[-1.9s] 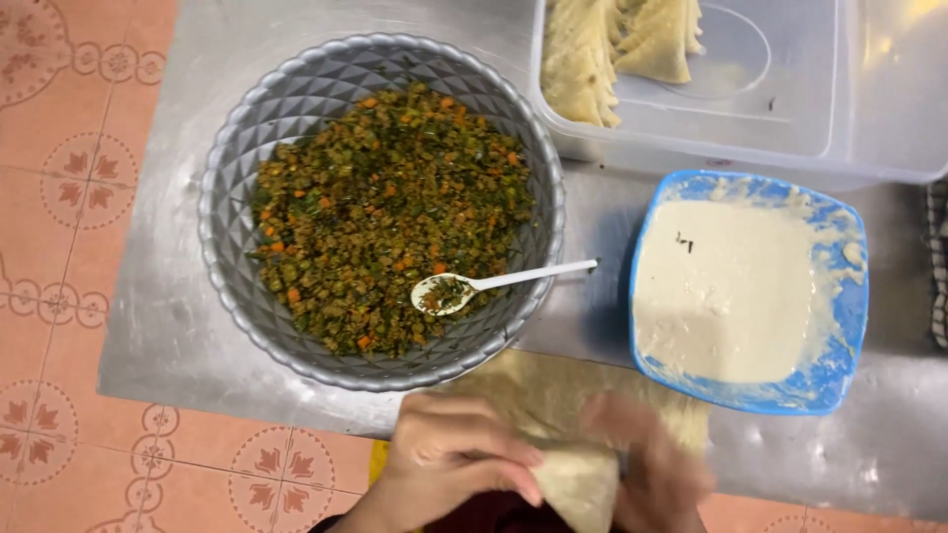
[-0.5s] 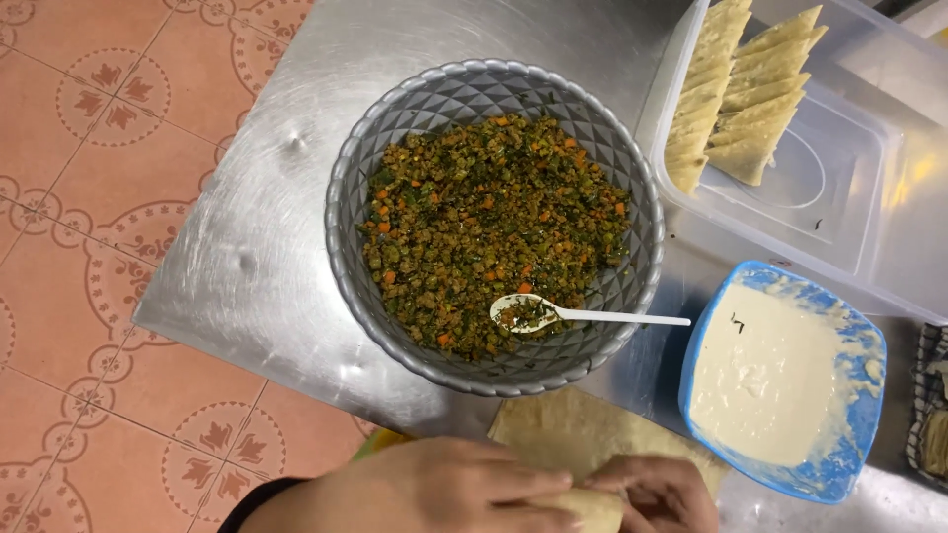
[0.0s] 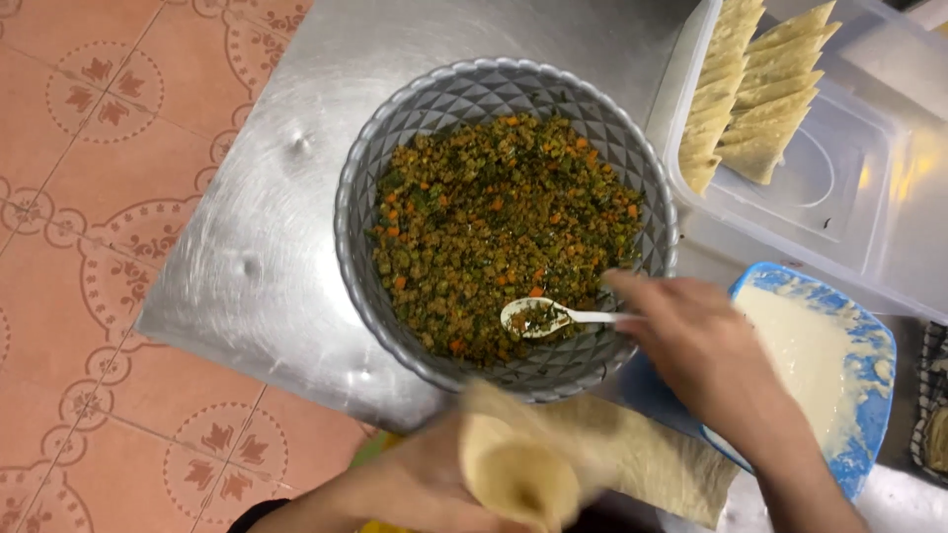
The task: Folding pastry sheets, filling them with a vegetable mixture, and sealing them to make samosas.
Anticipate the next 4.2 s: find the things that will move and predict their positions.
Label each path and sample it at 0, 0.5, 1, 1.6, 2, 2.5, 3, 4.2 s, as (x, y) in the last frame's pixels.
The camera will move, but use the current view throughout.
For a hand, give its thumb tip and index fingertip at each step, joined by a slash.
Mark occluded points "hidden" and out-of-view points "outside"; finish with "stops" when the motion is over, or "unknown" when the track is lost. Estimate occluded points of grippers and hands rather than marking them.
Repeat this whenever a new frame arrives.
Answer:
pastry sheet shaped into a samosa: (521, 466) (412, 255) (400, 259) (429, 256) (434, 263) (499, 255) (511, 269) (599, 326)
white plastic spoon: (578, 315) (560, 283) (551, 303) (541, 298) (575, 286) (661, 250) (630, 289) (625, 278)
left hand: (553, 519)/(566, 480) (471, 291)/(449, 248) (463, 290)/(436, 245) (471, 281)/(458, 250) (474, 285)/(457, 220) (510, 286)/(504, 257) (527, 312)/(522, 291) (591, 371)/(586, 343)
right hand: (624, 330)/(619, 281) (608, 277)/(570, 273) (582, 294)/(575, 287) (585, 285)/(556, 283) (627, 287)/(605, 267) (726, 267)/(747, 257) (666, 312)/(668, 291) (584, 356)/(582, 329)

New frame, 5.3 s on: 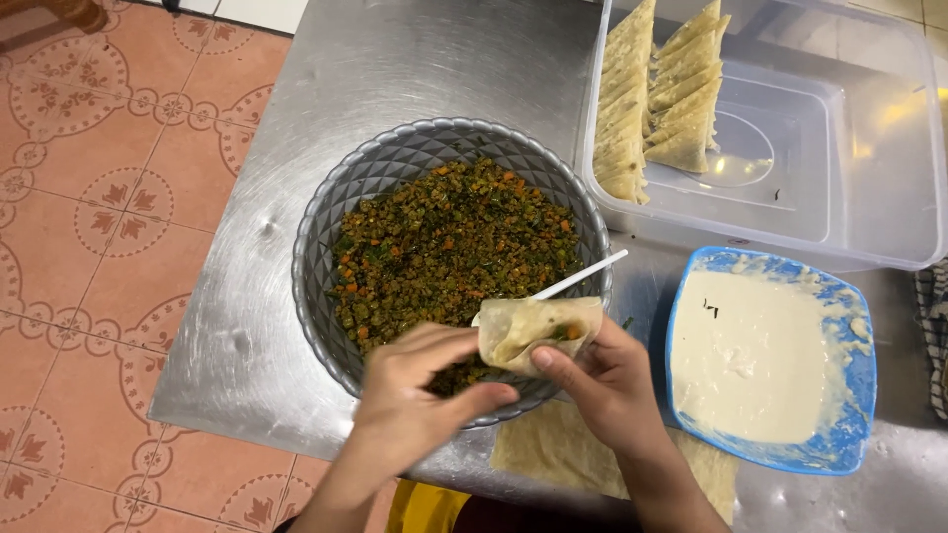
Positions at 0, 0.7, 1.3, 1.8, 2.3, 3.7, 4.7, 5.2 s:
pastry sheet shaped into a samosa: (536, 332) (511, 349) (541, 349) (588, 449) (611, 465) (613, 473) (603, 396) (646, 456)
left hand: (507, 381)/(500, 341) (522, 392)/(510, 365) (526, 374)/(528, 348) (542, 471)/(568, 450) (583, 492)/(590, 487) (604, 502)/(614, 465) (620, 427)/(614, 364) (654, 496)/(659, 407)
right hand: (539, 357)/(537, 329) (583, 376)/(587, 284) (564, 385)/(611, 331) (602, 399)/(616, 323) (631, 468)/(617, 372) (638, 480)/(650, 430) (898, 396)/(761, 390) (831, 435)/(694, 433)

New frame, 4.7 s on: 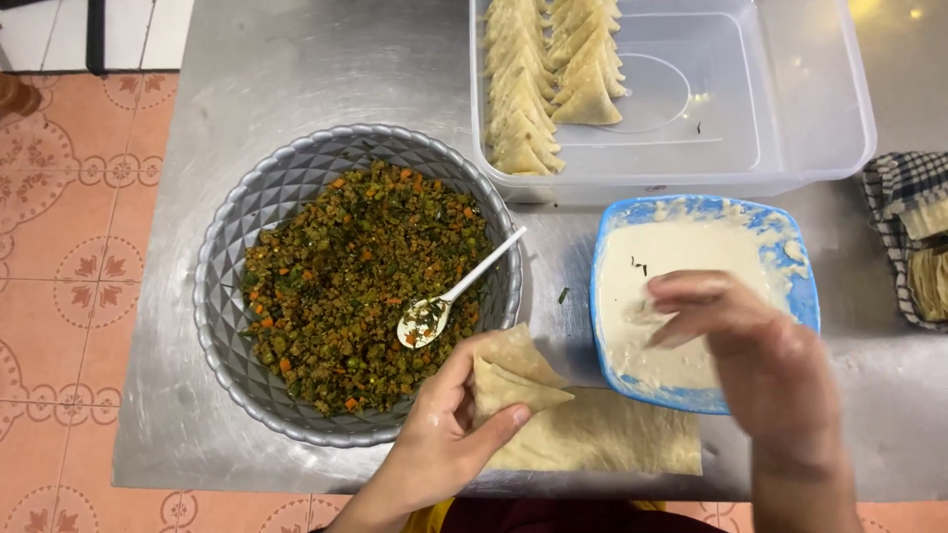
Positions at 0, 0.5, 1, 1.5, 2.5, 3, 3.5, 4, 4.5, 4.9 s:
pastry sheet shaped into a samosa: (512, 381) (559, 435) (538, 414) (538, 407) (529, 396) (538, 401) (563, 448) (574, 449) (577, 472) (569, 469)
left hand: (530, 410)/(524, 345) (565, 475)/(573, 380) (540, 453)/(542, 371) (556, 448)/(550, 360) (535, 436)/(525, 356) (545, 431)/(541, 362) (556, 480)/(558, 403) (564, 461)/(566, 415) (566, 501)/(552, 456) (529, 494)/(542, 461)
right hand: (776, 328)/(662, 345) (694, 387)/(588, 405) (565, 496)/(564, 415) (765, 370)/(732, 366) (578, 467)/(562, 394) (575, 422)/(600, 383) (601, 414)/(585, 423) (600, 437)/(627, 396) (585, 427)/(596, 404) (590, 428)/(598, 419)

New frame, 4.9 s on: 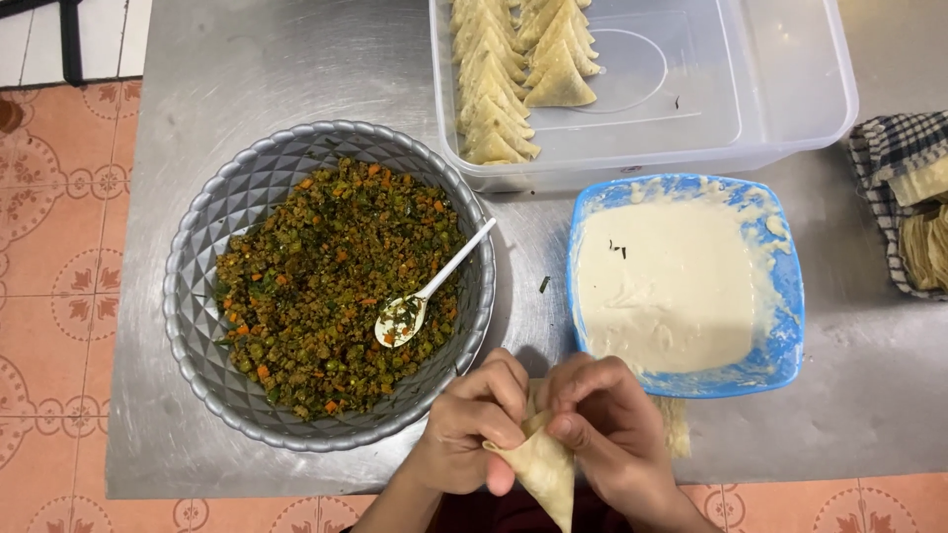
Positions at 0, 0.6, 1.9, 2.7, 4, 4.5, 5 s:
pastry sheet shaped into a samosa: (541, 462) (528, 409) (535, 415) (528, 414) (568, 90) (563, 97) (559, 97)
left hand: (499, 490)/(517, 454) (538, 446)/(520, 399) (554, 438)/(541, 362) (541, 436)/(531, 365) (561, 100)/(561, 78) (549, 99)/(557, 67) (552, 334)/(548, 307)
right hand: (560, 419)/(569, 409) (581, 418)/(615, 402) (729, 397)/(607, 419) (596, 455)/(592, 408) (900, 352)/(897, 350) (858, 335)/(861, 333) (732, 411)/(793, 410)

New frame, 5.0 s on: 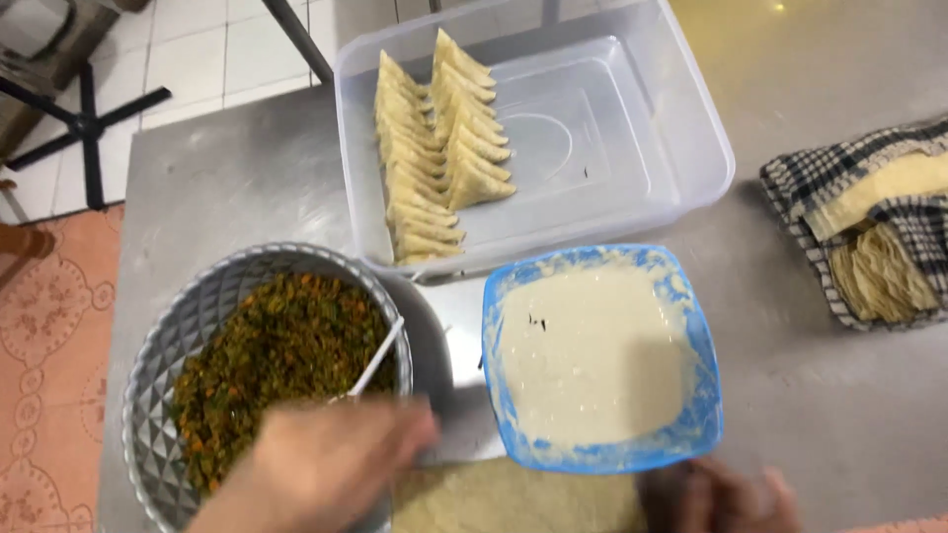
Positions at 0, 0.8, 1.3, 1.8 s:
rectangular pastry sheet: hidden (490, 510) (488, 516) outside
left hand: (432, 444)/(427, 417) outside outside outside
right hand: (690, 474)/(751, 469) outside/(570, 509) (612, 513)/(629, 490) outside

